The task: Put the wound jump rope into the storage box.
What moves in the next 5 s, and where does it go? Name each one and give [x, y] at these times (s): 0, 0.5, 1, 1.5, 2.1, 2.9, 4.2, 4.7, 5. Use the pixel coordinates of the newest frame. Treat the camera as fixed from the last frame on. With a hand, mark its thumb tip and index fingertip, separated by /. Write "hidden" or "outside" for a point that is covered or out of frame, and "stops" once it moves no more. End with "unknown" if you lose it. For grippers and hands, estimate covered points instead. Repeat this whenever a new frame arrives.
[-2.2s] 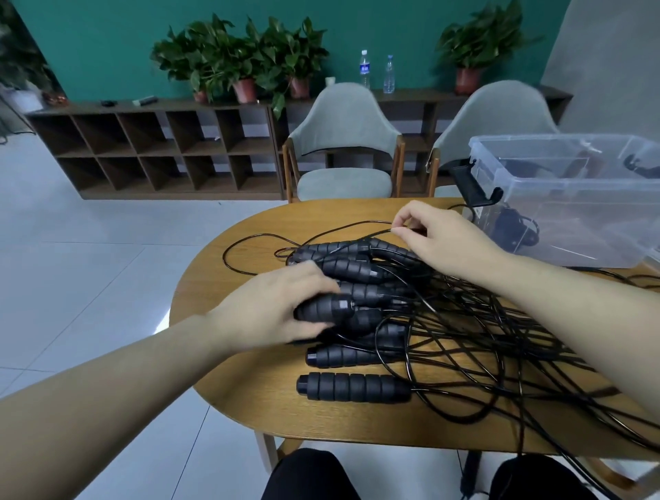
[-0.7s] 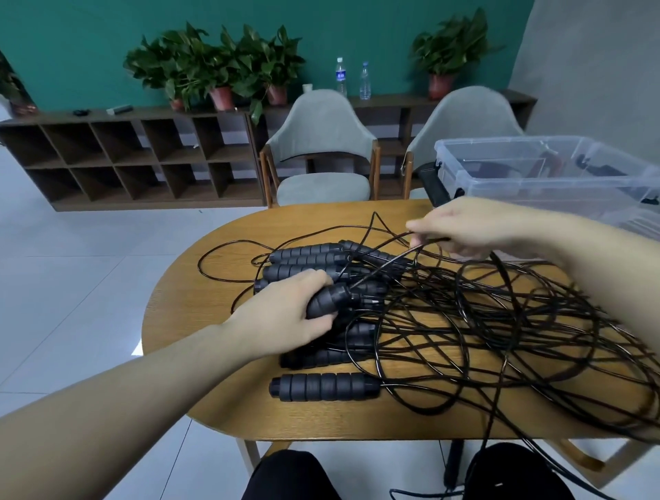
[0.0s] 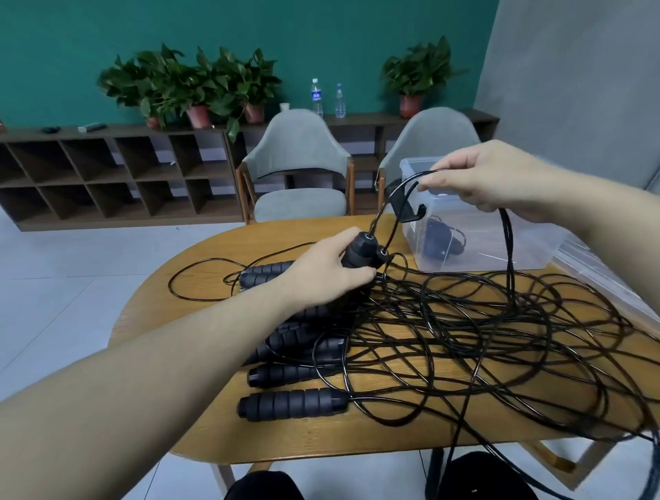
black jump rope with foam handles: [357, 258] [381, 243] [376, 302] [328, 318] [359, 277] [373, 276] [334, 249] [337, 252] [340, 239]
left hand: [376, 273]/[374, 255] [391, 257]/[397, 232] [409, 284]/[414, 266] [368, 305]/[376, 290] [362, 304]/[370, 249] [372, 299]/[395, 240] [349, 240]/[347, 241] [352, 215]/[360, 238] [368, 221]/[372, 223]
right hand: [418, 177]/[420, 188] [440, 142]/[435, 152] [448, 144]/[447, 156] [442, 249]/[416, 211] [381, 242]/[405, 264] [392, 252]/[405, 269] [357, 256]/[362, 275] [354, 306]/[367, 294] [374, 298]/[369, 308]

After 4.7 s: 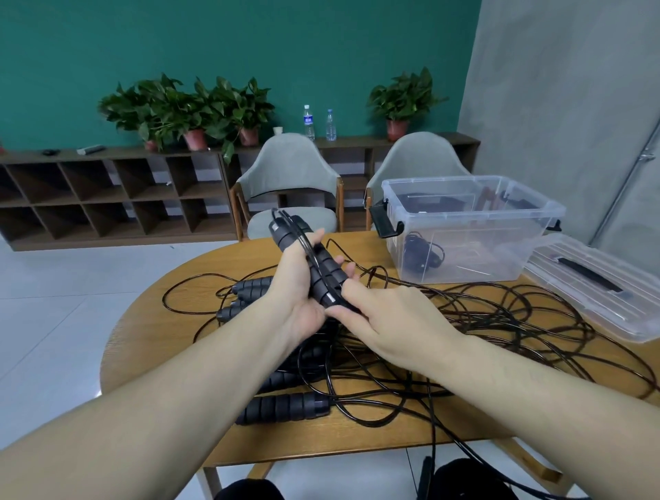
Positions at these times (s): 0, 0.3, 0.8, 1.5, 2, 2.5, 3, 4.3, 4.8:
black jump rope with foam handles: [318, 263] [321, 251] [364, 298] [355, 331] [331, 269] [330, 248] [342, 260] [330, 282] [348, 328]
left hand: [332, 230]/[340, 251] [345, 235]/[350, 238] [365, 335]/[368, 336] [332, 332]/[351, 300] [326, 278]/[326, 253] [358, 263]/[343, 264] [366, 287]/[361, 284] [325, 312]/[318, 294] unknown
right hand: [331, 309]/[344, 299] [348, 302]/[346, 312] [375, 322]/[375, 330] [367, 222]/[381, 250] [390, 231]/[356, 272] [373, 258]/[360, 290] [348, 299]/[351, 314] [347, 295]/[345, 326] [343, 354]/[348, 370]

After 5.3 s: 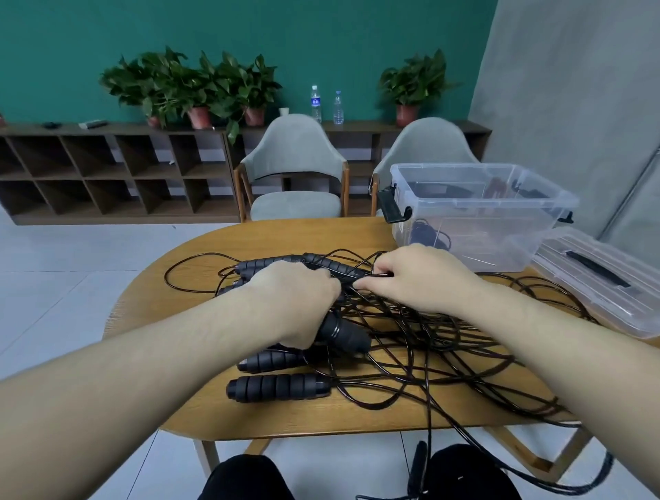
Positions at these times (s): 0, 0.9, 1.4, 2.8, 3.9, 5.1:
black jump rope with foam handles: [335, 328] [358, 271] [339, 324] [358, 346] [341, 248] [339, 297]
left hand: [317, 315]/[324, 294] [354, 304]/[337, 269] [322, 330]/[337, 305] [334, 353]/[339, 343] [336, 272]/[336, 254] [319, 295]/[319, 283]
right hand: [351, 278]/[387, 290] [377, 314]/[377, 324] [386, 272]/[421, 273] [365, 323]/[390, 316] [366, 271]/[361, 289] [366, 287]/[394, 309]

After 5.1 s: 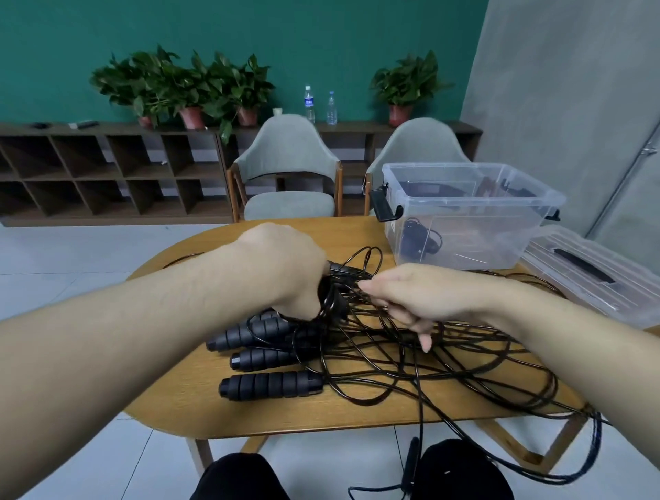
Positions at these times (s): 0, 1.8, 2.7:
black jump rope with foam handles: [330, 294] [360, 372] [365, 348]
left hand: [310, 292]/[310, 281] [409, 376]/[379, 329] [384, 354]/[388, 326]
right hand: [356, 283]/[383, 305] [381, 336]/[380, 333] [414, 312]/[386, 283]

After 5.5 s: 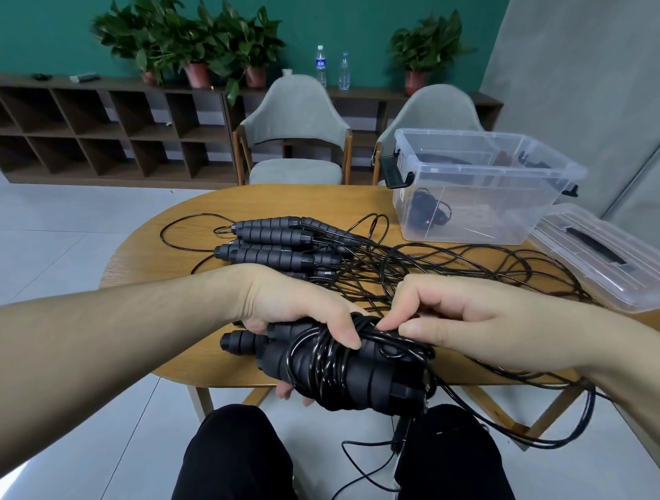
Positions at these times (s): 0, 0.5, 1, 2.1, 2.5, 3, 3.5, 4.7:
black jump rope with foam handles: [335, 366] [350, 342] [349, 324] [353, 317] [374, 291] [378, 269] [373, 263] [374, 274]
right hand: [395, 324]/[382, 330] [410, 304]/[394, 306] [391, 270]/[377, 271] [397, 304]/[388, 288] [393, 271]/[397, 274] [392, 271]/[395, 277] [389, 275]/[391, 271] [395, 259]/[385, 249]

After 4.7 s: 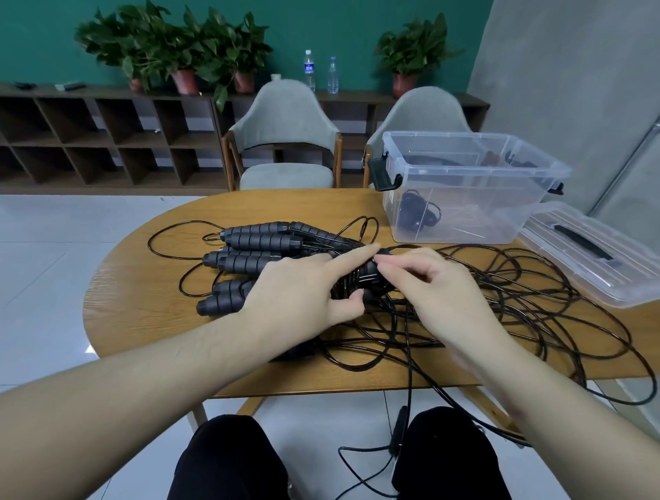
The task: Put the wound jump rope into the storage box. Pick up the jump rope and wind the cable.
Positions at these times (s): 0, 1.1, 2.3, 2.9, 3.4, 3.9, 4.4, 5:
black jump rope with foam handles: [361, 278] [364, 255] [390, 217] [452, 123] [453, 152] [445, 203] [445, 204] hidden
left hand: [367, 284]/[379, 225] [366, 253]/[379, 226] [386, 180]/[401, 204] [439, 92]/[451, 99] [422, 144]/[422, 151] [426, 150]/[413, 165] [429, 151]/[424, 162] [400, 223]/[397, 217]
right hand: [382, 262]/[371, 252] [372, 262]/[373, 267] [404, 239]/[407, 207] [435, 117]/[440, 124] [447, 150]/[452, 156] [439, 202]/[455, 204] [440, 176]/[450, 178] [414, 210]/[403, 205]

